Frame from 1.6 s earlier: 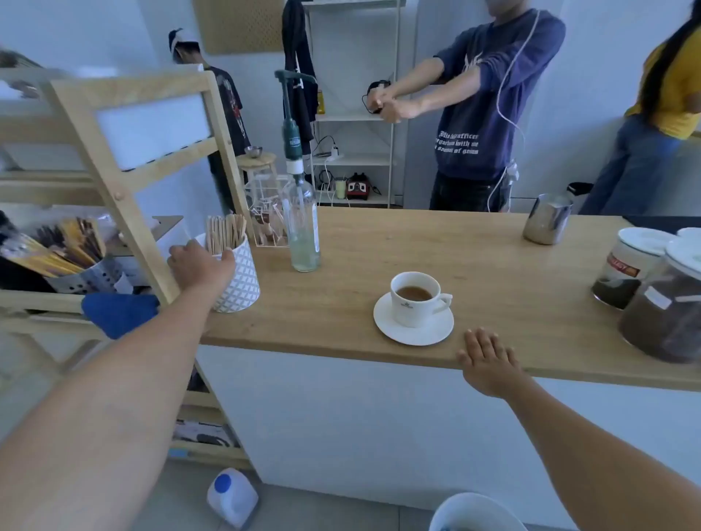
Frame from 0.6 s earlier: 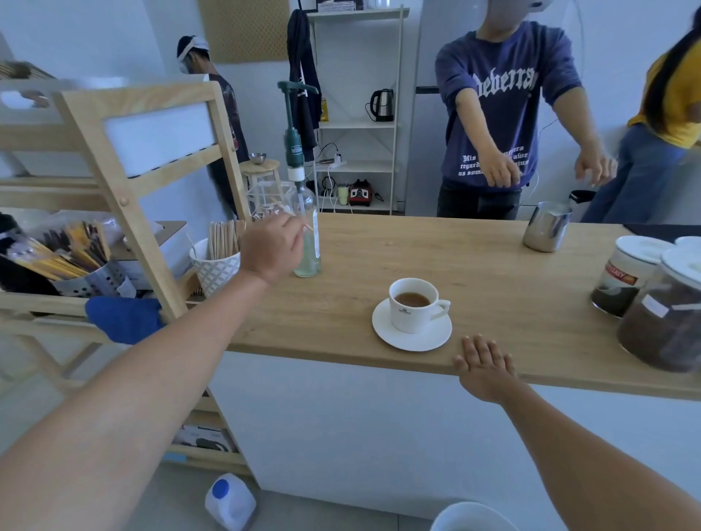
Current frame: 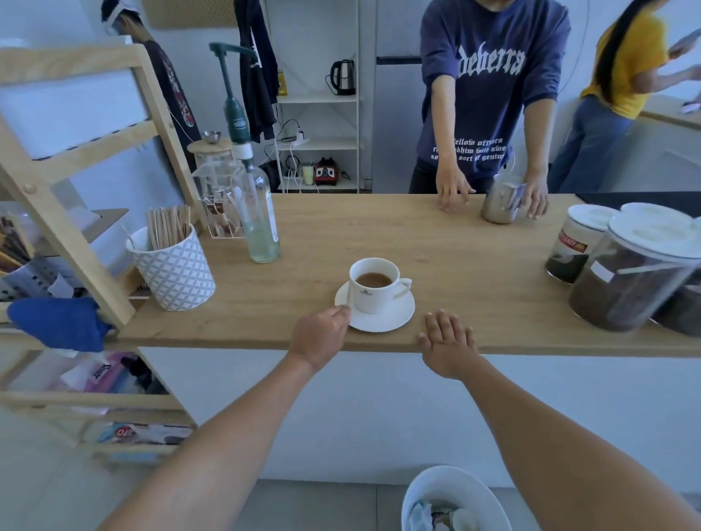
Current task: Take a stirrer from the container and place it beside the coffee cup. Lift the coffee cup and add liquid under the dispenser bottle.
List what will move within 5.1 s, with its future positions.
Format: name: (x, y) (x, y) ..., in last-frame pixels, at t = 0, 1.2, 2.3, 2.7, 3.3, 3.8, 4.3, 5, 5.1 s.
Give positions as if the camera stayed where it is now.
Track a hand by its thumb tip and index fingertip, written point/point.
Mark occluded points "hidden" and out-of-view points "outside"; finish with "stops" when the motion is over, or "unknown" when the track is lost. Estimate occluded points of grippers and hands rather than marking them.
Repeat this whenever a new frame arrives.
wooden stirrer: (349, 299) (352, 317) (292, 280) (283, 271) stops
white coffee cup: (375, 286) (373, 285) (309, 251) (306, 252) (307, 253) (296, 221) (275, 145) (263, 109) (263, 105)
white saucer: (375, 307) (373, 305) (311, 268) (305, 267) stops
left hand: (344, 318)/(344, 316) (353, 269)/(347, 292) (285, 236)/(283, 258) (283, 240)/(279, 261) (271, 229)/(287, 244) (262, 194)/(280, 207) (229, 103)/(257, 134) outside/(194, 1) outside
right hand: (422, 332)/(431, 313) (396, 276)/(403, 302) (325, 242)/(334, 262) (322, 246)/(331, 262) (329, 238)/(323, 251) (322, 206)/(312, 218) (302, 126)/(290, 143) (292, 85)/(284, 105) (292, 82)/(283, 101)

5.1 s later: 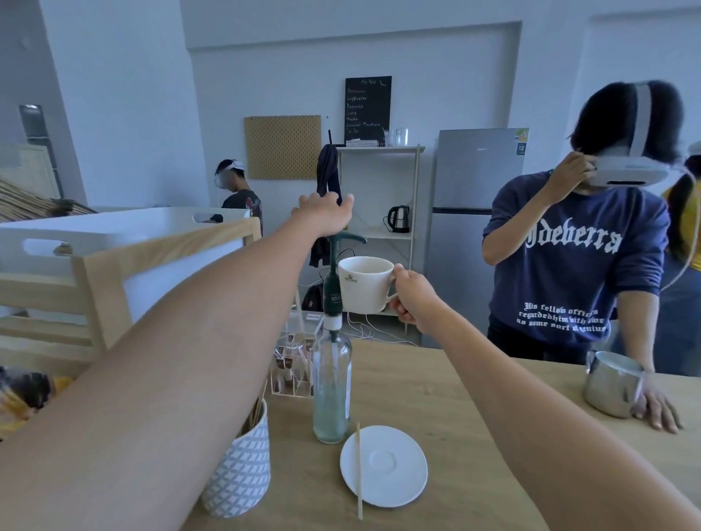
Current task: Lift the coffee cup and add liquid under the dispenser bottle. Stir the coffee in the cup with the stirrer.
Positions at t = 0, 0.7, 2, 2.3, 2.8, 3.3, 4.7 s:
white coffee cup: (365, 284) (369, 275) (371, 290) (374, 295) (380, 324) (387, 396) (386, 444)
left hand: (345, 195)/(330, 195) (352, 218)/(342, 223) (353, 218)/(350, 216) (339, 212)/(332, 195) (330, 291)/(348, 314) (342, 358)/(368, 385) (331, 467)/(320, 444)
right hand: (399, 268)/(386, 282) (403, 256)/(388, 274) (403, 271)/(389, 292) (406, 276)/(394, 297) (415, 307)/(406, 328) (418, 388)/(417, 408) (373, 501)/(351, 476)

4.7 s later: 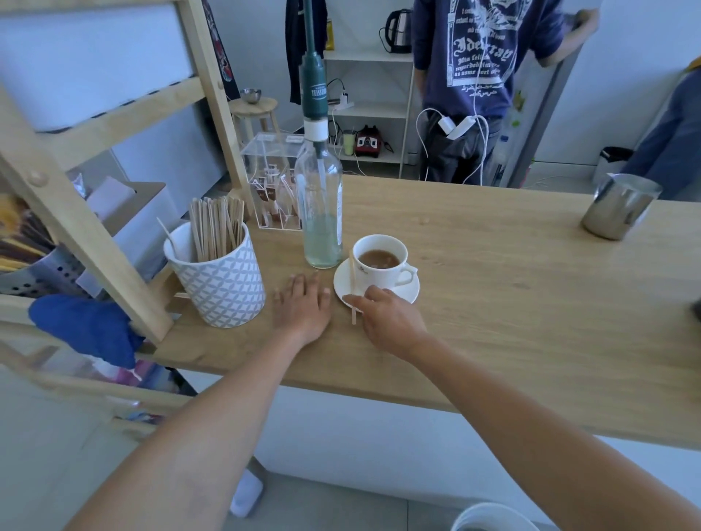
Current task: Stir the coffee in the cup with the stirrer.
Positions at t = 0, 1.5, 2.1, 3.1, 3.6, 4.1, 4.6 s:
wooden stirrer: (354, 293) (375, 233) (385, 235) (404, 229) (419, 248) (445, 253) (560, 358)
left hand: (324, 288)/(313, 270) (327, 290)/(317, 273) (326, 290)/(316, 272) (328, 291)/(317, 273) (326, 290)/(317, 273) (337, 279)/(330, 261) (431, 368)/(429, 346)
right hand: (366, 311)/(345, 293) (393, 187)/(387, 199) (398, 185)/(393, 199) (441, 192)/(426, 197) (471, 239)/(461, 239) (497, 249)/(483, 250) (674, 383)/(646, 385)

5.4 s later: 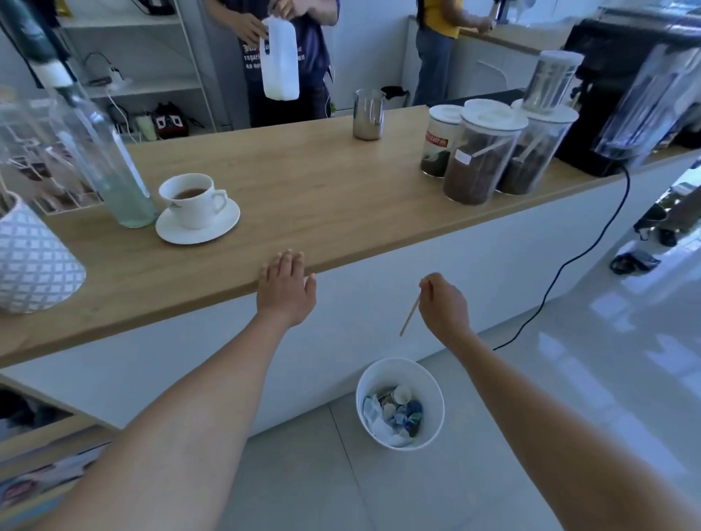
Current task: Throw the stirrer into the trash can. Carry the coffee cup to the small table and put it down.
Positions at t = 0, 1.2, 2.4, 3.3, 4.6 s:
white coffee cup: (191, 200) (191, 200) (193, 199) (298, 219) outside
white saucer: (198, 219) (198, 219) (201, 219) (299, 243) outside
left hand: (310, 274)/(297, 253) (199, 245)/(184, 233) (173, 181)/(166, 211) (284, 200)/(268, 232) outside
right hand: (430, 279)/(425, 286) (280, 221)/(287, 202) (211, 192)/(226, 207) (322, 220)/(332, 233) outside

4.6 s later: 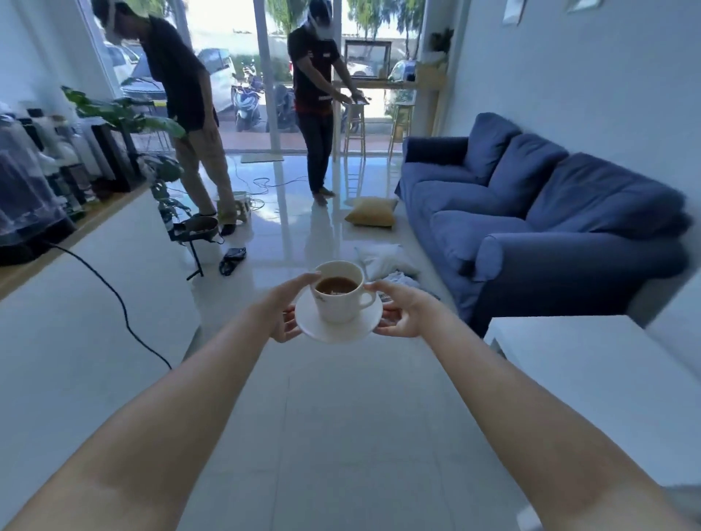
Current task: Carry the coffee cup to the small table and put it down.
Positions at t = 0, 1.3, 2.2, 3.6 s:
white coffee cup: (337, 291) (610, 282) (657, 326) (636, 370)
white saucer: (338, 312) (598, 294) (644, 335) (627, 375)
left hand: (323, 274)/(309, 307) (607, 267)/(582, 281) (650, 317)/(636, 319) (625, 364)/(615, 363)
right hand: (360, 290)/(366, 304) (629, 288)/(628, 302) (673, 344)/(673, 347) (644, 387)/(647, 386)

